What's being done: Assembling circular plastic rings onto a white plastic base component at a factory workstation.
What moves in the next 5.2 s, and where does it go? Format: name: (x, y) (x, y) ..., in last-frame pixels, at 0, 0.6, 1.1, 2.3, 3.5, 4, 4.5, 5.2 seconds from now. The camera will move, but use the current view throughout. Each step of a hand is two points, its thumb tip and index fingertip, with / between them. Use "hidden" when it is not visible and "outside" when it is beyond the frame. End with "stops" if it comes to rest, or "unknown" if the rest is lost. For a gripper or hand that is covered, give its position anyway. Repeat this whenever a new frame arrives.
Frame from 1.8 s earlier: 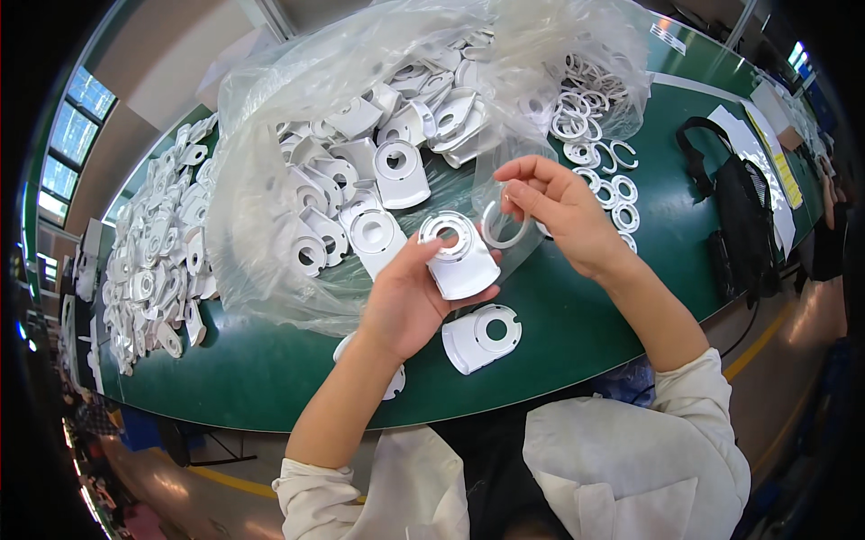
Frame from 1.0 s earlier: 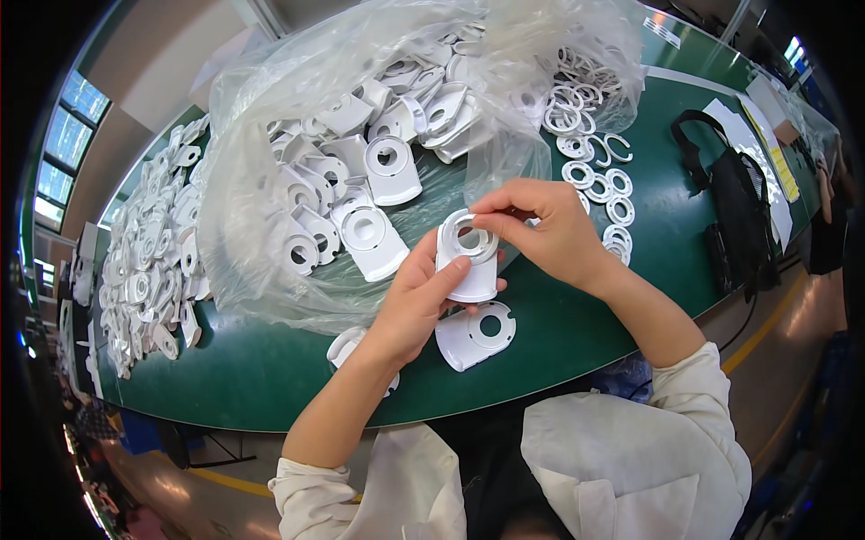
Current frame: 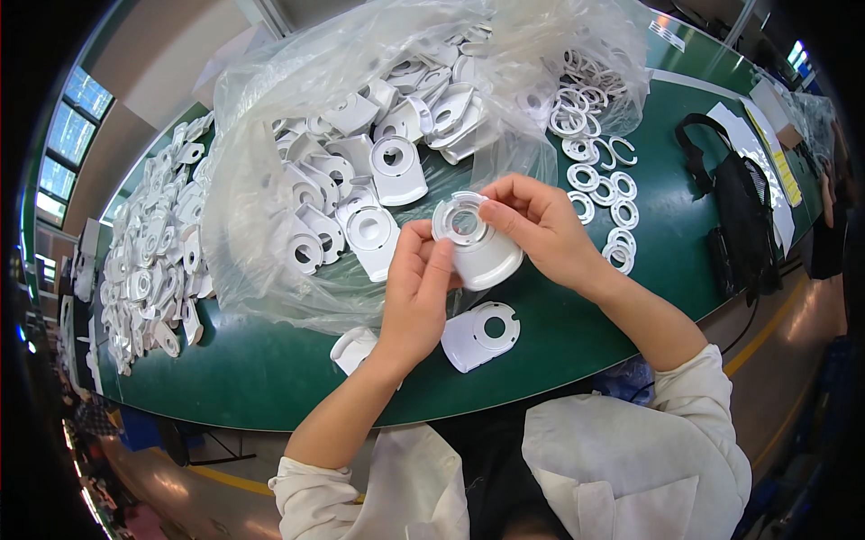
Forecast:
white plastic base: (477, 243) (486, 280) (475, 249) hidden hidden hidden hidden hidden
white split ring: (464, 221) (471, 271) (475, 227) hidden hidden hidden hidden hidden
white plastic base: (480, 336) (480, 336) (480, 336) (480, 336) (470, 283) (475, 271) (457, 259) (482, 280)
flat white ring: (582, 177) (582, 177) (582, 177) (584, 175) (527, 181) (477, 251) (456, 237) (486, 260)
white split ring: (623, 150) (623, 150) (623, 150) (623, 150) (623, 150) (623, 150) (618, 149) (486, 257)
left hand: (446, 240)/(454, 242) (453, 244)/(444, 257) (485, 272)/(457, 243) (176, 217)/(142, 206) (494, 294)/(470, 261) (467, 264)/(466, 239) (444, 248)/(446, 230) (480, 295)/(483, 238)
right hand: (484, 208)/(474, 208) (474, 244)/(470, 242) (477, 213)/(482, 213) (587, 164)/(583, 142) (542, 172)/(534, 153) (483, 247)/(468, 221) (626, 167)/(635, 163) (488, 252)/(467, 250)

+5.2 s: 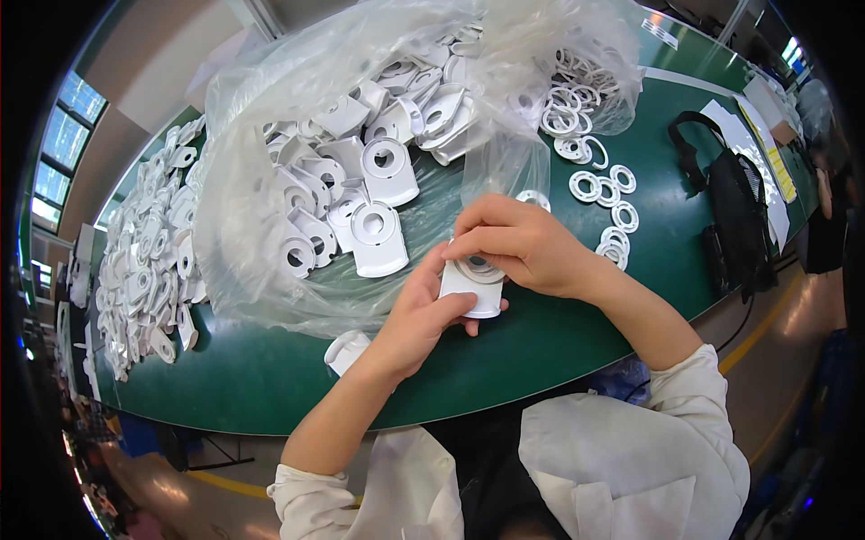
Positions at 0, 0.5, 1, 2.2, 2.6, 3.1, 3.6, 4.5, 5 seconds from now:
white plastic base: (473, 282) (470, 285) (471, 289) (472, 287) (469, 253) (472, 258) (466, 254) (465, 256) (472, 259)
flat white ring: (477, 262) (471, 264) (476, 272) (451, 280) (461, 240) (462, 240) (456, 237) (461, 243) (465, 244)
white split ring: (477, 259) (471, 262) (476, 270) (449, 278) (459, 239) (461, 239) (456, 236) (460, 241) (464, 242)
left hand: (472, 298)/(474, 240) (474, 280)/(475, 243) (462, 270)/(465, 260) (438, 254)/(444, 271) (478, 284)/(461, 251) (478, 283)/(468, 245) (468, 280)/(463, 240) (474, 282)/(462, 254) (476, 286)/(465, 258)
right hand: (479, 254)/(458, 253) (468, 248)/(455, 236) (476, 248)/(473, 244) (461, 262)/(452, 254) (462, 230)/(471, 224) (470, 228)/(471, 223) (472, 250)/(472, 225) (463, 256)/(462, 222) (468, 230)/(462, 224)

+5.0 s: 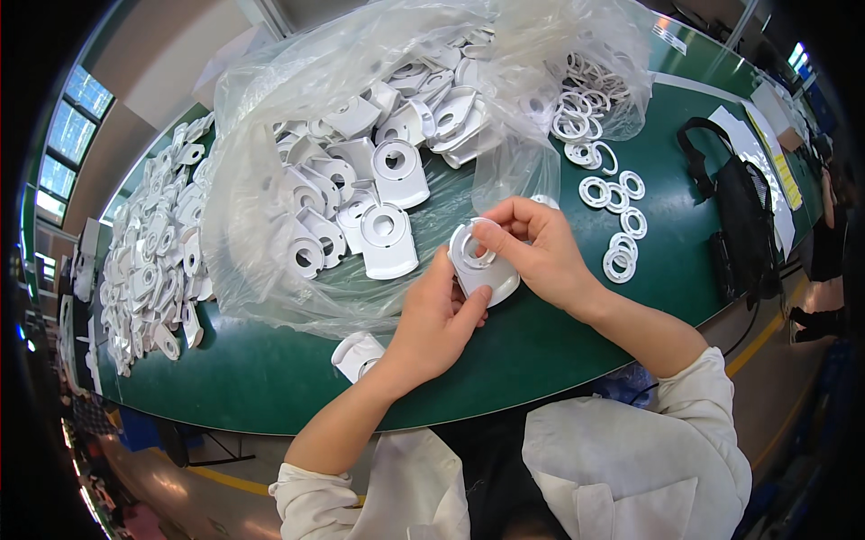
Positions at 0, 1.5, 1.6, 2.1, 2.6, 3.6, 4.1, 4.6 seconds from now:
white plastic base: (482, 262) (460, 278) (454, 284) (404, 371) (420, 375) stops
flat white ring: (476, 247) (472, 255) (494, 285) (494, 285) (517, 308) (483, 248) (490, 257) (482, 258)
white split ring: (476, 246) (476, 255) (495, 237) (546, 266) (526, 276) (492, 247) (492, 256) (484, 258)
white plastic base: (388, 240) (388, 240) (388, 240) (388, 240) (396, 233) (481, 268) (487, 278) (472, 277)
left hand: (487, 289)/(475, 261) (432, 234)/(477, 256) (429, 237)/(469, 267) (417, 356)/(404, 348) (408, 236)/(369, 201) (487, 273)/(489, 239) (487, 288)/(498, 246) (477, 279)/(483, 245)
right hand: (479, 233)/(474, 227) (497, 224)/(476, 202) (512, 201)/(490, 183) (536, 245)/(521, 262) (521, 306)/(525, 282) (497, 230)/(473, 211) (488, 239)/(481, 227) (490, 234)/(482, 220)

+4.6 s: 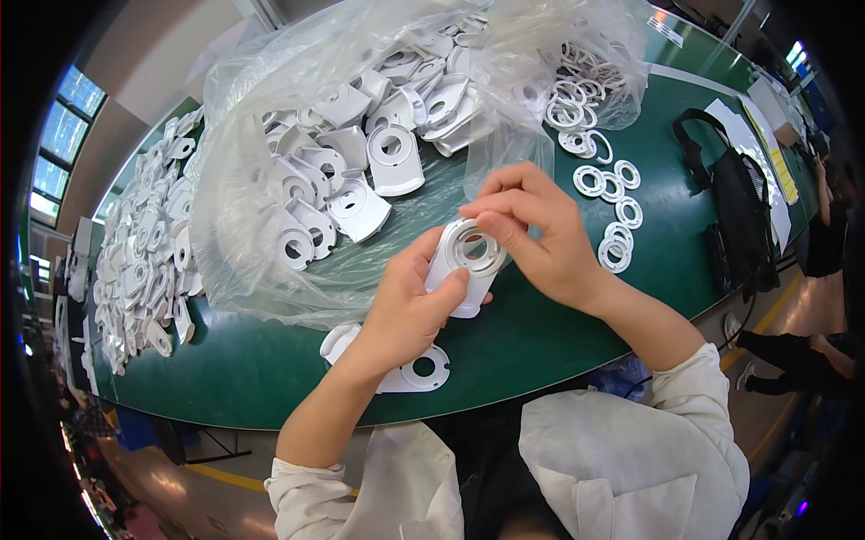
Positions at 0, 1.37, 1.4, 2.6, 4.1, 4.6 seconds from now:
flat white ring: (474, 247) (465, 271) (464, 271) (201, 158) hidden hidden
white split ring: (476, 247) (465, 270) (463, 270) (201, 158) hidden hidden
white plastic base: (464, 267) (479, 276) (478, 277) (222, 163) hidden hidden
white plastic base: (396, 159) (396, 159) (396, 159) (396, 159) (460, 263) (451, 256)
flat white ring: (589, 181) (589, 181) (589, 181) hidden (451, 241) (439, 237)
left hand: (469, 269)/(475, 234) (452, 243)/(441, 256) (452, 243)/(439, 257) (230, 173)/(219, 158) (436, 227)/(469, 223) (440, 237)/(455, 226)
right hand: (483, 223)/(474, 208) (475, 248)/(455, 234) (474, 250)/(455, 235) (554, 151)/(551, 140) (473, 261)/(463, 224) (585, 151)/(600, 151)

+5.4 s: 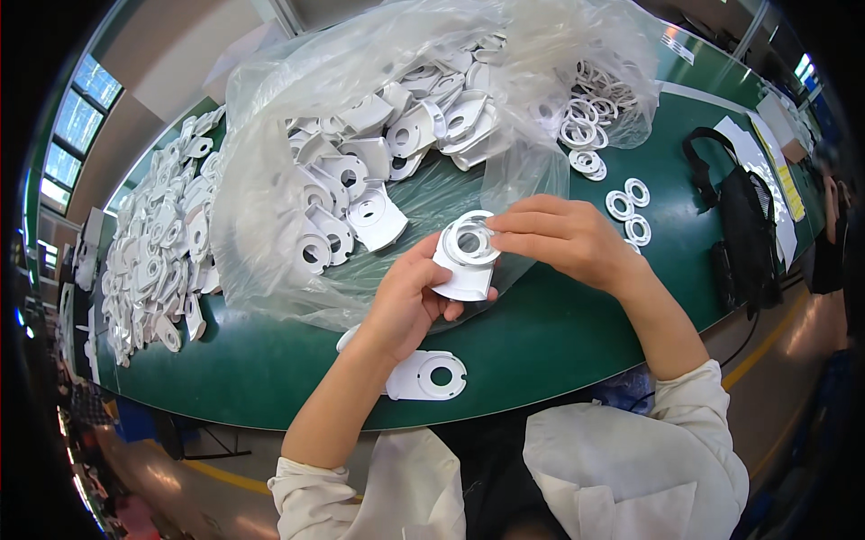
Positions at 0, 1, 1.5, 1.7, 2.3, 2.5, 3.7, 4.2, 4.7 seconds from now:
white plastic base: (465, 261) (473, 277) (488, 304) (475, 272) (492, 279) (495, 294) (467, 263) hidden hidden
flat white ring: (468, 243) (484, 260) (495, 286) (475, 251) (484, 276) (478, 288) (468, 241) hidden hidden
white split ring: (474, 236) (486, 259) (496, 286) (477, 249) (484, 275) (478, 287) (469, 240) hidden hidden
flat white ring: (584, 159) (584, 159) (584, 159) (584, 159) (584, 159) (584, 159) (584, 159) (584, 159) (591, 140)
left hand: (444, 273)/(469, 234) (480, 279)/(485, 249) (474, 272)/(466, 279) (461, 258)/(463, 264) (469, 262)/(466, 271) (465, 262)/(456, 278) (473, 282)/(470, 243) (193, 194)/(169, 190) (395, 229)/(367, 201)
right hand: (526, 248)/(505, 236) (504, 230)/(489, 220) (491, 261)/(492, 254) (494, 231)/(483, 231) (489, 257)/(476, 249) (484, 266)/(481, 262) (495, 239)/(491, 237) (595, 159)/(596, 141) (590, 150)/(596, 142)

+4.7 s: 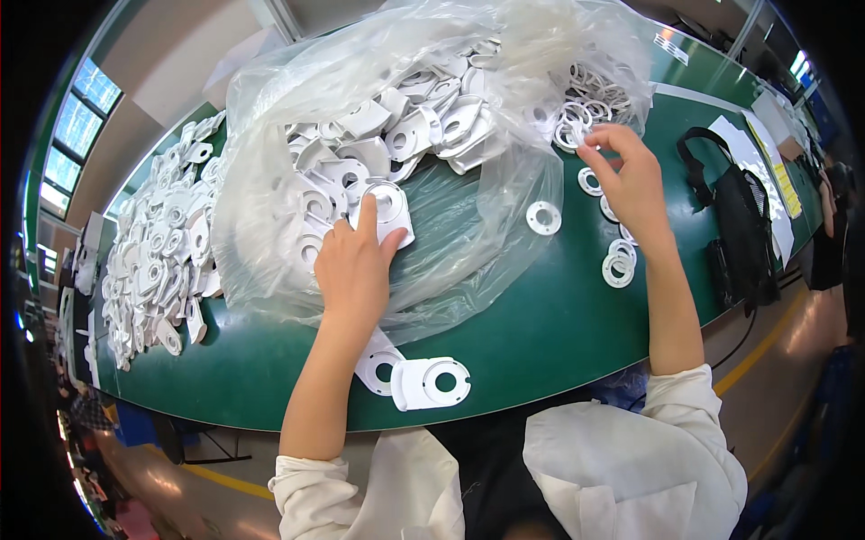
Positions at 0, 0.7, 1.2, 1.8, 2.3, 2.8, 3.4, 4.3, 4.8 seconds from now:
white plastic base: (387, 215) (456, 273) (441, 256) (447, 259) (463, 269) (454, 266) (466, 257) (472, 267) (475, 286)
flat white ring: (585, 143) (462, 252) (447, 236) (456, 245) (462, 249) (461, 246) (466, 231) (475, 246) (486, 270)
white split ring: hidden hidden hidden (573, 148) (573, 148) (565, 147) (480, 226) (476, 247) (487, 268)
left hand: (394, 233)/(367, 206) (453, 255)/(474, 239) (447, 243)/(452, 233) (435, 252)/(456, 229) (452, 253)/(475, 242) (447, 246)/(463, 240) (468, 274)/(470, 233) (473, 272)/(482, 244) (483, 285)/(482, 261)
right hand: (584, 153)/(591, 145) (480, 278)/(466, 248) (564, 155)/(576, 123) (506, 223)/(507, 190) (481, 265)/(466, 225) (561, 152)/(556, 137) (509, 206)/(502, 209) (488, 235)/(496, 238) (486, 247)/(473, 234)

